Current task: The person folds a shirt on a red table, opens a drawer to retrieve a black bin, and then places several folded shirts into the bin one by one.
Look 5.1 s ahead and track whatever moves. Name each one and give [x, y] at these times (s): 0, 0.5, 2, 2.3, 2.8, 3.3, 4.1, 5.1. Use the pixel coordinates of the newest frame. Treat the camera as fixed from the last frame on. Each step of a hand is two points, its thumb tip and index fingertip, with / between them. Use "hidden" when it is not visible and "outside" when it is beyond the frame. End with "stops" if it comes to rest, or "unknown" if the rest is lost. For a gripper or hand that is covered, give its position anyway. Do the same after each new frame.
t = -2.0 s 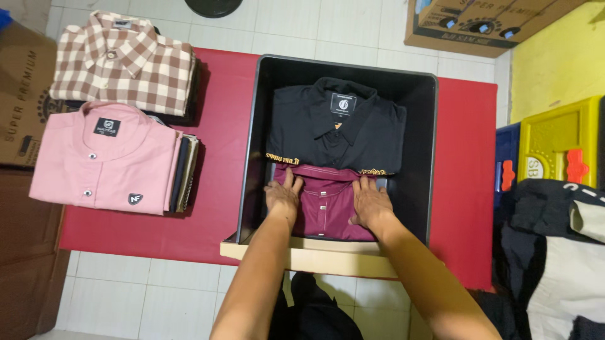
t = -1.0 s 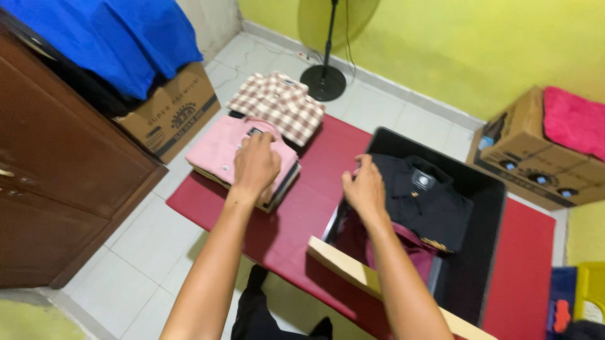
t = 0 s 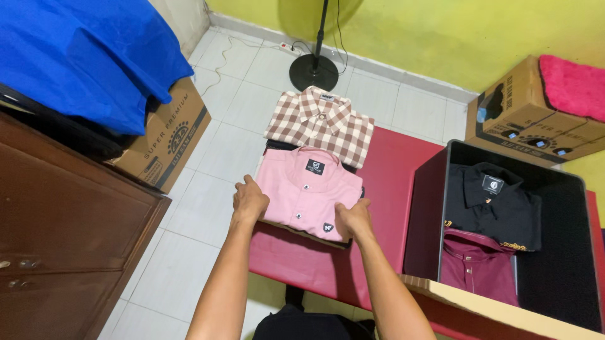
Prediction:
pink folded shirt: [307, 194] [310, 196] [496, 257] [482, 261] [467, 275] [482, 264] stops
left hand: [261, 200]/[247, 183] [269, 184]/[264, 187] [465, 237]/[456, 219] [446, 243]/[424, 227] [437, 255]/[412, 233] [474, 291]/[467, 233] [482, 241]/[474, 217] [282, 133]/[261, 128]
right hand: [337, 205]/[363, 203] [344, 203]/[347, 205] [533, 265]/[521, 240] [517, 280]/[513, 254] [496, 293]/[507, 282] [496, 299]/[506, 246] [499, 233]/[501, 227] [352, 153]/[371, 153]

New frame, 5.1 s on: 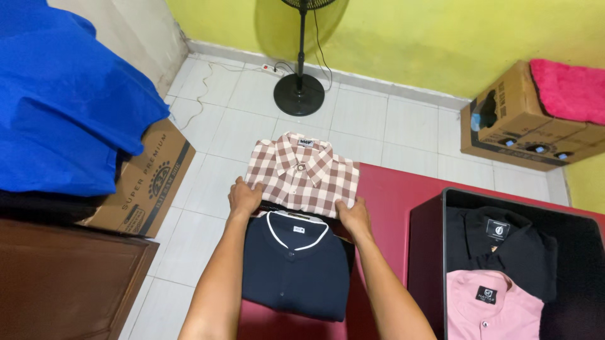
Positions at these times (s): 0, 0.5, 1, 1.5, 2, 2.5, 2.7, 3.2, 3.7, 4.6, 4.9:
brown and white checked shirt: [302, 176] [305, 179] [374, 169] [522, 235] [503, 241] stops
navy shirt with white collar trim: [295, 267] [295, 267] [295, 267] [295, 267] [295, 267] [295, 267] [295, 267] [295, 267] [295, 267] [296, 257] [301, 254]
left hand: [260, 183]/[237, 178] [261, 179]/[264, 176] [318, 182]/[323, 158] [476, 226]/[468, 201] [454, 229]/[451, 204] [476, 234]/[461, 205] [472, 234]/[458, 206] [480, 228]/[469, 203] [414, 212]/[411, 189] [250, 267]/[231, 254] [257, 262]/[241, 245]
right hand: [338, 201]/[359, 196] [340, 195]/[341, 195] [431, 198]/[425, 176] [565, 254]/[565, 234] [530, 253]/[554, 232] [499, 240]/[517, 220] [493, 239]/[509, 220] [511, 239]/[528, 220] [458, 221]/[472, 201] [333, 281]/[358, 266] [340, 270]/[360, 272]

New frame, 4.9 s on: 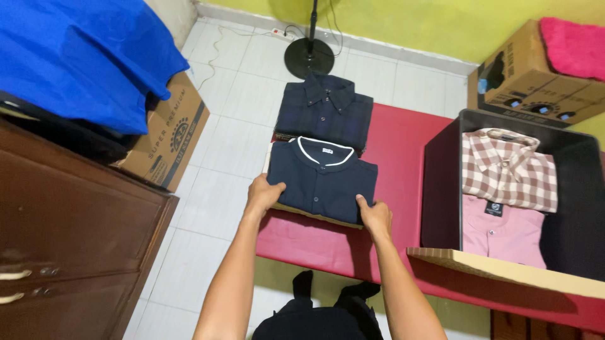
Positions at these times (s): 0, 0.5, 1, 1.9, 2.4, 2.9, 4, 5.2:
navy shirt with white collar trim: [321, 180] [322, 179] [324, 170] [503, 183] [506, 219] [487, 233] [495, 238] [495, 238]
left hand: [283, 184]/[266, 173] [287, 165]/[289, 162] [294, 164]/[290, 141] [459, 172]/[452, 160] [461, 212]/[437, 184] [431, 227]/[414, 201] [469, 256]/[451, 209] [270, 176]/[246, 165]
right hand: [357, 196]/[375, 202] [357, 200]/[361, 208] [360, 198]/[362, 200] [547, 204]/[533, 191] [540, 240]/[533, 204] [521, 256]/[532, 227] [493, 262]/[499, 223] [339, 196]/[366, 185]

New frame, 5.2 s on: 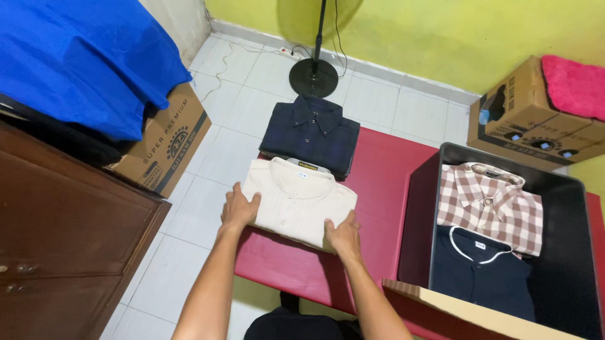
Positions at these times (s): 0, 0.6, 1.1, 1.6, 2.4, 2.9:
cream pleated shirt: [298, 202] [303, 200] [381, 181] [506, 242] [469, 271] [474, 271]
left hand: [259, 196]/[237, 183] [264, 188]/[268, 187] [333, 168]/[338, 162] [468, 217]/[465, 201] [434, 255]/[409, 227] [467, 302]/[445, 235]
right hand: [328, 221]/[356, 212] [335, 218]/[334, 217] [434, 208]/[435, 185] [552, 274]/[552, 247] [510, 305]/[539, 267] [480, 304]/[498, 252]

